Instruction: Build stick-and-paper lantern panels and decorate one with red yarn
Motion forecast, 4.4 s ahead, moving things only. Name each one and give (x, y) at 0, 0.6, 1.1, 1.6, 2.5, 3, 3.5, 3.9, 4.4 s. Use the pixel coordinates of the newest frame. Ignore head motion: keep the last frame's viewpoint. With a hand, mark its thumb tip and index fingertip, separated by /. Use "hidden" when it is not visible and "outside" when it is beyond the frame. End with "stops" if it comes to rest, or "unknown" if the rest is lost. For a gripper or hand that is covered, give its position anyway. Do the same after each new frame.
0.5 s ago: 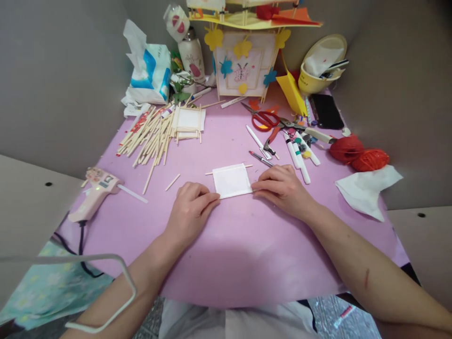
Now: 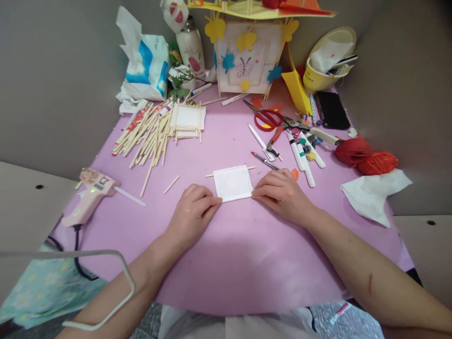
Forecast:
white paper panel with stick frame: (233, 184) (232, 182) (232, 185) (233, 187) (218, 197) (236, 189) (238, 187) stops
left hand: (218, 201)/(221, 204) (230, 201)/(234, 200) (221, 203)/(225, 204) (203, 183)/(208, 165) (184, 188)/(196, 176) (199, 201)/(213, 185) (210, 200)/(225, 187) (212, 202)/(226, 193) (206, 205)/(224, 194)
right hand: (255, 194)/(255, 197) (247, 195)/(243, 198) (249, 197)/(246, 201) (263, 195)/(259, 189) (245, 203)/(249, 198) (262, 166)/(254, 158) (261, 192)/(253, 181) (264, 195)/(257, 186) (269, 192)/(263, 185)

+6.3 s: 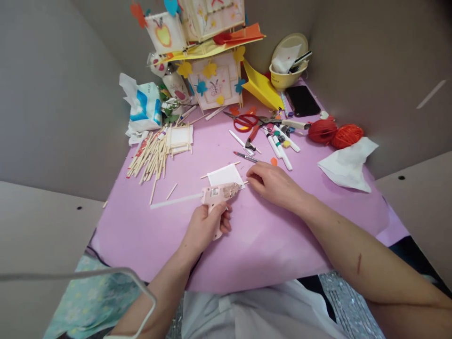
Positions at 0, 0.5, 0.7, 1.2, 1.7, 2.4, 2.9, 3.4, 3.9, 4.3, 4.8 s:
pink hot glue gun: (218, 200) (220, 197) (220, 197) (220, 197) (220, 197) (221, 197) (220, 197) (216, 199) (214, 199) (211, 200) (206, 203)
left hand: (227, 202)/(231, 211) (230, 199)/(232, 211) (231, 199)/(232, 212) (229, 200)/(231, 213) (228, 200)/(230, 214) (228, 201)/(230, 214) (229, 201)/(230, 215) (225, 202)/(226, 216) (224, 204)/(223, 217) (221, 207)/(221, 219) (216, 208)/(216, 221)

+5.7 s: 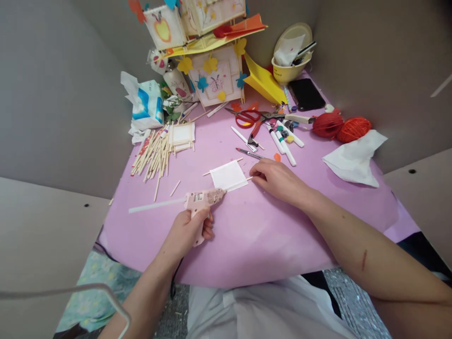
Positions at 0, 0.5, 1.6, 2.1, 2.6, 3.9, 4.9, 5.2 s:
pink hot glue gun: (201, 203) (200, 205) (191, 210) (192, 209) (192, 209) (192, 206) (138, 201) (126, 200)
left hand: (210, 207)/(212, 222) (209, 209)/(209, 224) (202, 214)/(204, 228) (203, 213)/(204, 227) stops

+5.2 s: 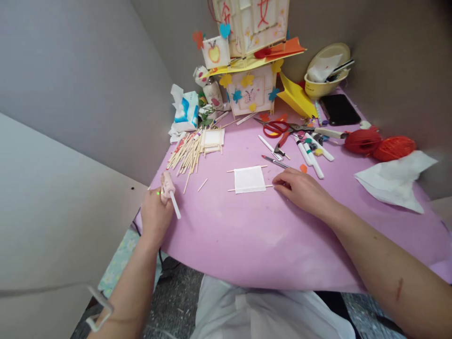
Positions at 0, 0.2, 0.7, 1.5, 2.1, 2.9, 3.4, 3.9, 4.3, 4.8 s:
pink hot glue gun: (167, 186) (159, 192) stops
left hand: (172, 194)/(171, 198) (166, 197)/(160, 195) (183, 190)/(177, 184) (234, 193)/(236, 193) (234, 193)/(235, 192) (232, 190)/(234, 189) (236, 192)/(235, 186) (246, 187)/(236, 171) (245, 184)/(237, 171) (243, 182)/(236, 170)
right hand: (279, 184)/(273, 186) (278, 184)/(273, 187) (278, 185)/(273, 183) (275, 184)/(270, 185) (275, 185)/(270, 186) (256, 188)/(255, 175) (258, 183)/(259, 172) (257, 184)/(258, 173) (253, 183)/(256, 172) (258, 181)/(258, 171)

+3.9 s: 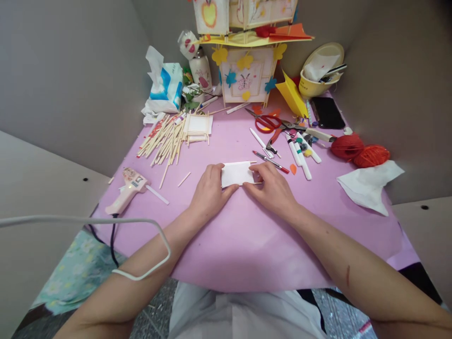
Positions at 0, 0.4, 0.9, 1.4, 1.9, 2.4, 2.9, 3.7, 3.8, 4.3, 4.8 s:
white paper panel with stick frame: (237, 174) (238, 174) (237, 173) (237, 174) (238, 173) (236, 172) (236, 171) (236, 174) (237, 174) (227, 178) (246, 165)
left hand: (235, 185)/(226, 167) (235, 182)/(226, 167) (232, 180)/(225, 165) (231, 178)/(225, 164) (219, 189)/(229, 185) (227, 195)/(236, 182) (226, 195)/(236, 179) (221, 191)/(225, 179) (221, 190)/(222, 179) (207, 149)/(206, 139) (232, 165)/(231, 152)
right hand: (247, 183)/(249, 171) (243, 182)/(248, 170) (248, 179)/(249, 169) (251, 177)/(251, 169) (265, 183)/(254, 179) (254, 188)/(245, 182) (250, 189)/(241, 180) (257, 185)/(251, 179) (258, 183)/(256, 181) (255, 182)/(254, 187) (264, 174)/(266, 179)

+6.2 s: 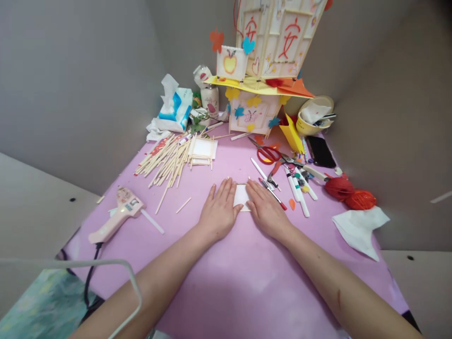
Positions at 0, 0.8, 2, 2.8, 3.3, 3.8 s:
white paper panel with stick frame: (241, 196) (242, 196) (242, 196) (246, 193) (252, 210) (250, 216)
left hand: (240, 203)/(236, 182) (246, 206)/(242, 185) (242, 205)/(239, 183) (235, 199)/(233, 181) (245, 203)/(242, 197) (244, 201)/(238, 200)
right hand: (249, 201)/(245, 184) (247, 202)/(243, 186) (249, 201)/(244, 184) (259, 200)/(258, 184) (262, 200)/(261, 200) (262, 200)/(261, 200)

